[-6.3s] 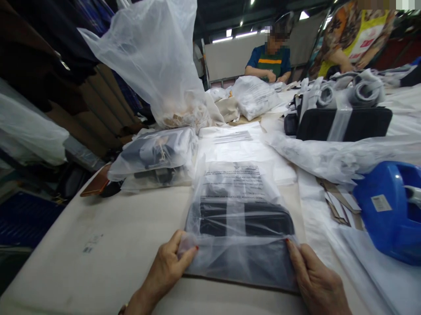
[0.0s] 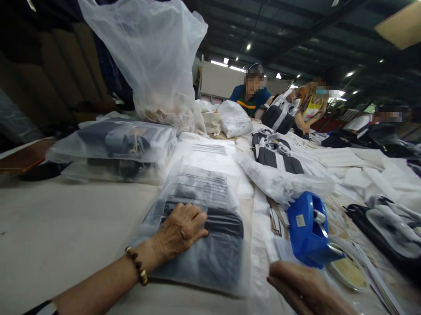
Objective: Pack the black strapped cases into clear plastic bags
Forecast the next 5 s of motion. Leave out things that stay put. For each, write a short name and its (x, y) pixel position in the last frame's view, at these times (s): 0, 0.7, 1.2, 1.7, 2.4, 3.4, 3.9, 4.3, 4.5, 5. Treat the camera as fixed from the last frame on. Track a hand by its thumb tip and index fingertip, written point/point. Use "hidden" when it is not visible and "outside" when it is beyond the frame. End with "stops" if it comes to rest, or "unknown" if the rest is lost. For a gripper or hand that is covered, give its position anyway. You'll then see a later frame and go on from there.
black strapped case: (197, 232) (200, 226) (198, 224) (197, 221) (198, 223) hidden hidden (191, 226) (192, 222) (186, 224)
large clear printed plastic bag: (197, 226) (200, 222) (198, 218) (197, 216) (198, 219) hidden hidden (191, 222) (192, 218) (186, 221)
left hand: (205, 230)/(204, 222) (206, 231)/(203, 221) (187, 236)/(190, 220) (152, 215)/(150, 226) (162, 221)/(153, 231) unknown
right hand: (265, 282)/(265, 291) (226, 229)/(235, 224) (203, 268)/(203, 239) (204, 268)/(203, 239) (206, 267)/(203, 240) (354, 264)/(341, 264) (328, 272)/(327, 286) unknown

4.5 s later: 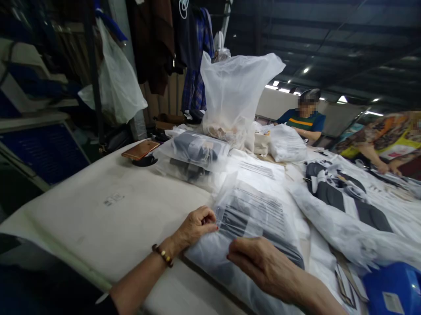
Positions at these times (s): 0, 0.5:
left hand: (215, 227)/(212, 225) (213, 226)/(210, 215)
right hand: (230, 253)/(238, 269) (218, 229)/(221, 236)

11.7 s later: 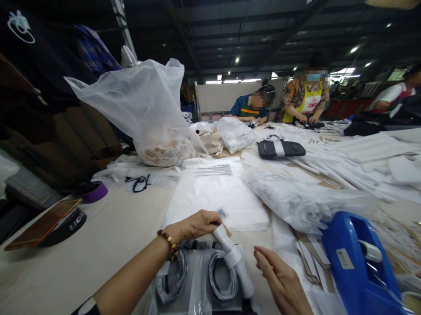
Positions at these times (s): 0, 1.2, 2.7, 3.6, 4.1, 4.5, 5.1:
black strapped case: (204, 284) (212, 259) (212, 264) (204, 266) (217, 256) (226, 248) (226, 248)
left hand: (217, 230)/(221, 232) (216, 228)/(220, 235) (218, 236)/(226, 240) (196, 234)/(202, 225) unknown
right hand: (256, 257)/(249, 250) (228, 230)/(224, 235) (224, 244)/(223, 245) (223, 235)/(227, 245) (318, 214)/(316, 213) (353, 211)/(349, 216) (290, 264)/(299, 278)

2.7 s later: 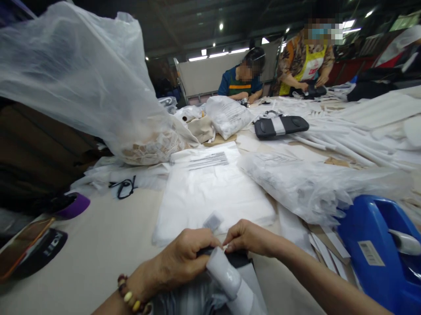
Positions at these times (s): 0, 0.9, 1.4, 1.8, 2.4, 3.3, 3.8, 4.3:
black strapped case: (210, 289) (202, 291) (216, 277) (227, 265) (227, 265) outside (203, 304) outside
small clear plastic bag: hidden hidden hidden hidden outside (189, 309) (196, 298) outside
left hand: (214, 256)/(225, 259) (187, 253)/(195, 238) unknown
right hand: (226, 254)/(224, 254) (224, 243)/(229, 255) (341, 207)/(337, 205) (405, 207)/(393, 212) outside (215, 309)/(220, 283) (195, 219)/(204, 233) outside

